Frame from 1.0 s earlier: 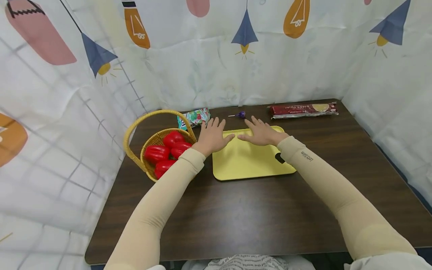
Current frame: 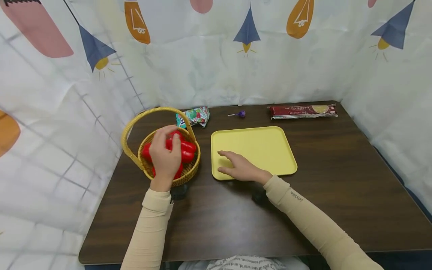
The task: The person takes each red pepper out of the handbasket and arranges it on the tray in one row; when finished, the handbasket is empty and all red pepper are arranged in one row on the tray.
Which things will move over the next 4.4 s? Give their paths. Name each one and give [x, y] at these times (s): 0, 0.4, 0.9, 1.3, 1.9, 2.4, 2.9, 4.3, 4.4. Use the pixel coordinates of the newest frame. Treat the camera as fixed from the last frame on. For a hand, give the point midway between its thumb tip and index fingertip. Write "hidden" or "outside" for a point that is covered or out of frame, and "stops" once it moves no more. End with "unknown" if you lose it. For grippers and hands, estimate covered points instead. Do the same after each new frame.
red bell pepper: [188, 151] [188, 151] [188, 151] [188, 151] [185, 149] [190, 147] [197, 144] [221, 141] [223, 142]
left hand: [169, 130] [112, 146] [136, 151] [136, 150] [137, 154] stops
right hand: [212, 161] [203, 158] [201, 149] [185, 147] [178, 150] [183, 147] [193, 143] [215, 137] [216, 138]

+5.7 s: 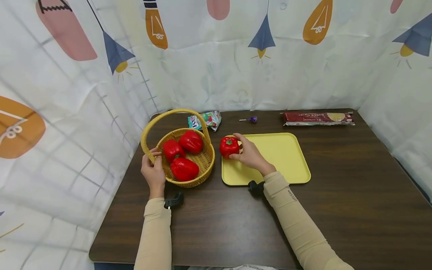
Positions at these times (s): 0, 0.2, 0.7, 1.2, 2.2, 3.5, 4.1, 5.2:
red bell pepper: [184, 170] [184, 170] [184, 170] [184, 170] [184, 170] [186, 161] [211, 155] [260, 141]
right hand: [225, 146] [224, 146] [224, 147] [224, 146] [183, 163] [180, 162] [205, 155] [259, 137]

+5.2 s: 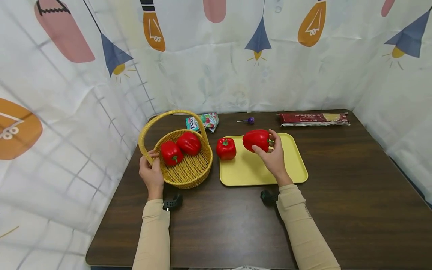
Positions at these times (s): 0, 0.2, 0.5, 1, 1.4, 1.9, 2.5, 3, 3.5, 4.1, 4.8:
red bell pepper: [257, 141] [259, 141] [255, 146] [254, 147] [249, 147] stops
right hand: [256, 137] [258, 138] [251, 143] [249, 144] [244, 146] [244, 147] [244, 147] [252, 140] [223, 146] [178, 161] [166, 152]

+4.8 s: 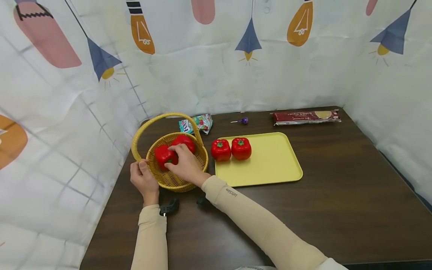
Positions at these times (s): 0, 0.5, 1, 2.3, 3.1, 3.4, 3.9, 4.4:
red bell pepper: [166, 156] [164, 155] [165, 155] [165, 169] [166, 167] [172, 163] [184, 161] [204, 156]
right hand: [160, 157] [155, 156] [154, 158] [158, 170] [159, 168] [164, 162] [177, 162] [198, 156]

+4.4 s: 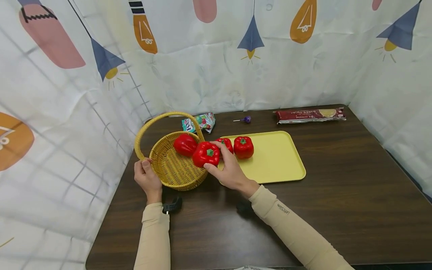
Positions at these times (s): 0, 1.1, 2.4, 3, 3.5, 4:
red bell pepper: [206, 155] [257, 142] [269, 142] [267, 144] stops
right hand: [200, 155] [255, 140] [268, 139] [266, 139] [264, 141] [263, 142]

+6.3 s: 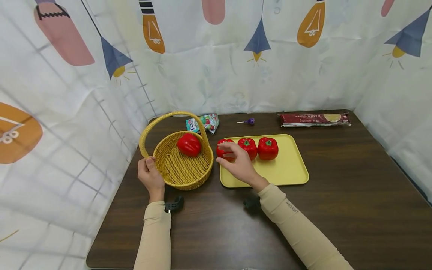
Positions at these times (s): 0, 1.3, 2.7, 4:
red bell pepper: [189, 146] [189, 144] [182, 144] [176, 152]
right hand: [211, 152] [176, 147] [174, 144] [166, 152]

